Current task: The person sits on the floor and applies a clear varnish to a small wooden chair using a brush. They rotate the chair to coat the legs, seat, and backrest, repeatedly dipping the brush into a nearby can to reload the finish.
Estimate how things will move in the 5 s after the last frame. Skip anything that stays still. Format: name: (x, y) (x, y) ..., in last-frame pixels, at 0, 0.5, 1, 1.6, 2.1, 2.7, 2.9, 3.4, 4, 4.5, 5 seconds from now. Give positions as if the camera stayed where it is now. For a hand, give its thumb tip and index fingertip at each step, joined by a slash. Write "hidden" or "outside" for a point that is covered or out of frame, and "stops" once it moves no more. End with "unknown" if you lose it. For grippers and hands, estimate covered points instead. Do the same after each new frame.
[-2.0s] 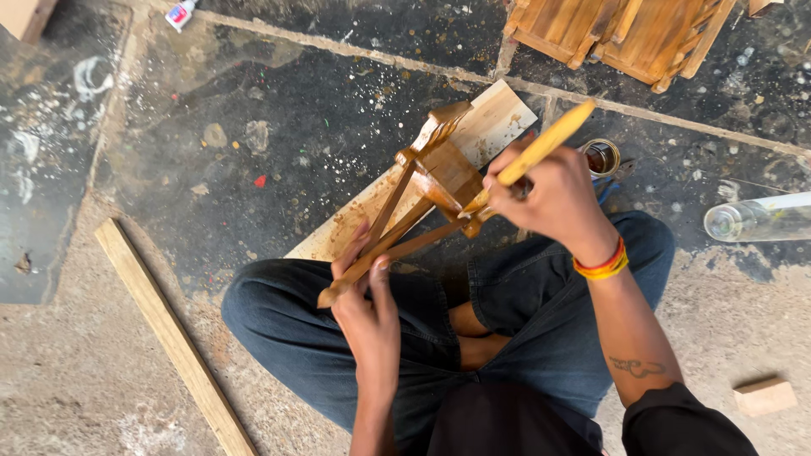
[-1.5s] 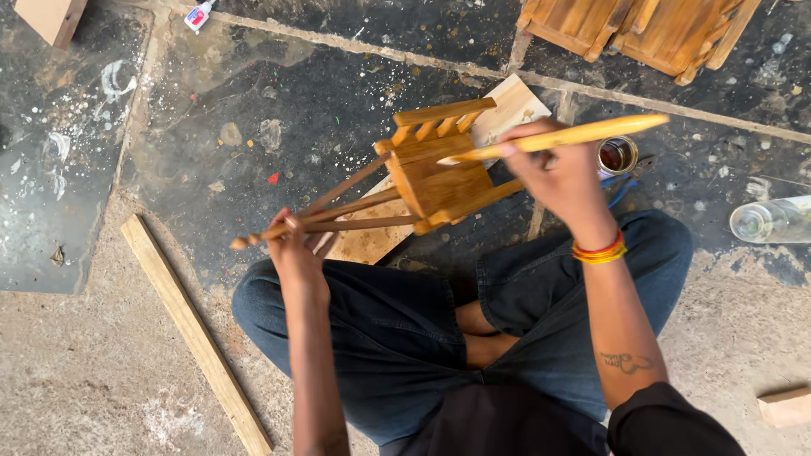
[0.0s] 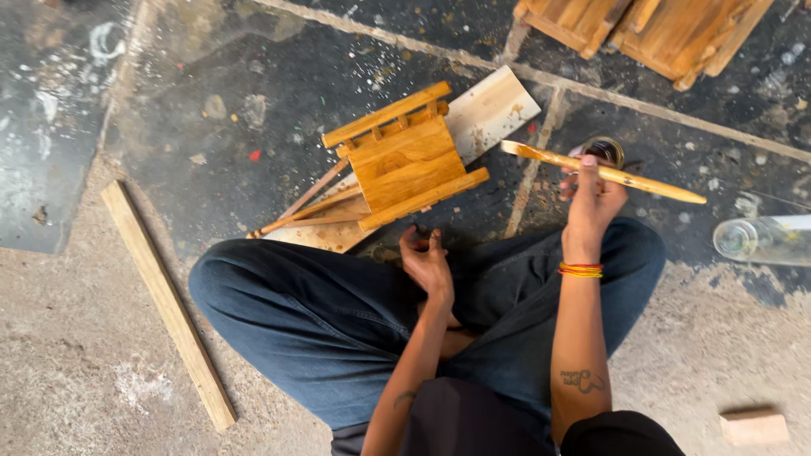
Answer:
small wooden cart-like chair with rails and long shaft: (403, 162) (405, 160) (405, 161) (405, 160) (406, 164) (404, 176) (400, 178) (411, 172) (405, 167) (410, 160) (421, 170)
long wooden-handled paintbrush: (603, 172) (506, 244) (542, 237) (578, 228) (581, 224) (408, 147) (403, 153) (451, 147) (432, 153) (705, 182) (679, 190)
left hand: (437, 230)/(414, 226) (438, 213)/(413, 208) (437, 208)/(422, 208) (427, 213)/(407, 205) (426, 202)/(422, 204) (435, 209)/(430, 201) (436, 208)/(433, 201) (437, 208)/(432, 200) (433, 204)/(428, 193) (419, 207)/(413, 197) (395, 204)/(391, 193)
right hand: (587, 160)/(576, 162) (485, 229)/(488, 220) (514, 222)/(517, 215) (556, 210)/(551, 207) (561, 203)/(554, 200) (389, 146)/(396, 140) (386, 149)/(393, 143) (424, 145)/(430, 139) (404, 149)/(406, 135) (678, 156)/(684, 155) (660, 170)/(664, 172)

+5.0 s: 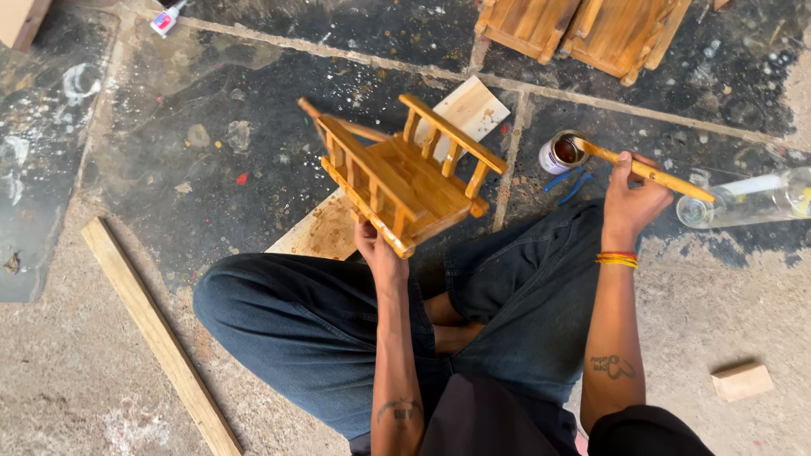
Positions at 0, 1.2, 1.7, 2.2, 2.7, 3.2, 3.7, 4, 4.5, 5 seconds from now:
small wooden cart-like chair with rails and long shaft: (405, 180) (396, 177) (408, 166) (402, 167) (397, 169) (393, 167) (390, 163) (389, 163) (386, 162) (393, 155)
long wooden-handled paintbrush: (642, 170) (663, 255) (599, 316) (588, 321) (538, 341) (614, 299) (586, 300) (598, 321) (534, 341) (597, 322)
left hand: (384, 215)/(379, 205) (375, 219)/(383, 201) (377, 223)/(375, 199) (380, 226)/(369, 205) (376, 220)/(357, 197) (375, 221)/(363, 199) (364, 222)/(364, 202) (364, 219)/(368, 197) (357, 218)/(356, 195) (370, 217)/(357, 190)
right hand: (623, 154)/(627, 156) (698, 267)/(656, 253) (602, 317)/(618, 288) (581, 320)/(598, 294) (528, 309)/(549, 289) (572, 285)/(575, 270) (555, 287)/(549, 276) (556, 301)/(552, 280) (531, 336)/(551, 311) (597, 318)/(617, 298)

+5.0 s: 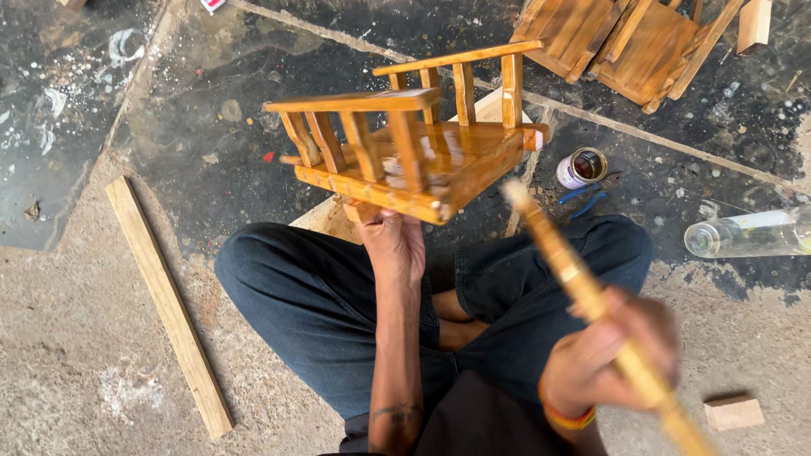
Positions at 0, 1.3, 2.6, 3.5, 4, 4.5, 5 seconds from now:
small wooden cart-like chair with rails and long shaft: (418, 149) (415, 152) (405, 138) (401, 137) (361, 154) (359, 154) (367, 150)
long wooden-handled paintbrush: (606, 323) (568, 368) (451, 335) (479, 333) (595, 308) (591, 316) (581, 312)
left hand: (389, 206)/(378, 180) (366, 210)/(360, 192) (365, 195)/(379, 161) (363, 196)/(384, 148) (327, 205)/(363, 147) (328, 206)/(358, 149) (336, 208)/(353, 157)
right hand: (607, 318)/(627, 302) (595, 380)/(598, 347) (437, 330)/(456, 308) (471, 340)/(491, 313) (609, 320)/(608, 284) (613, 328)/(622, 296) (593, 346)/(616, 310)

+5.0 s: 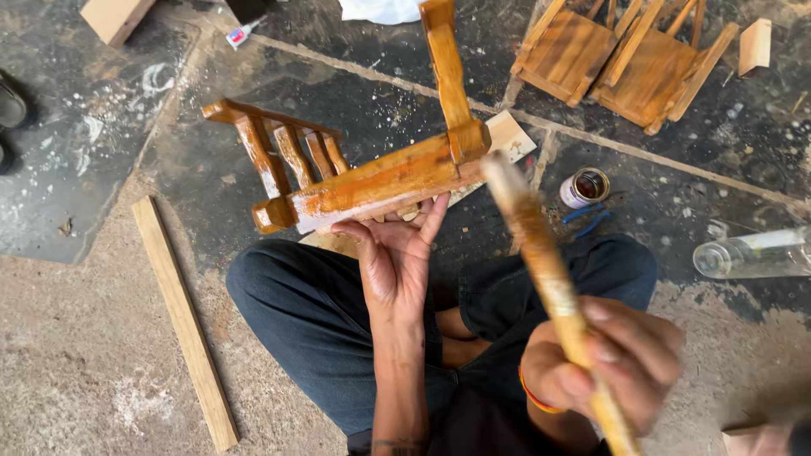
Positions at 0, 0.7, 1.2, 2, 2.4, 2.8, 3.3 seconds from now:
small wooden cart-like chair with rails and long shaft: (370, 171) (384, 179) (393, 168) (368, 161) (377, 192) (363, 205) (389, 197)
long wooden-handled paintbrush: (570, 327) (611, 323) (591, 338) (643, 309) (663, 296) (698, 169) (703, 240)
left hand: (339, 225)/(357, 177) (358, 236)/(371, 177) (363, 206)/(376, 188) (343, 196)/(360, 177) (344, 205)/(362, 186) (339, 210)/(360, 191) (368, 227)/(391, 209)
right hand: (582, 360)/(604, 325) (594, 364)/(621, 333) (620, 371)/(629, 342) (622, 278)/(612, 273) (652, 271)/(635, 265) (702, 170)/(677, 145) (797, 203)/(755, 207)

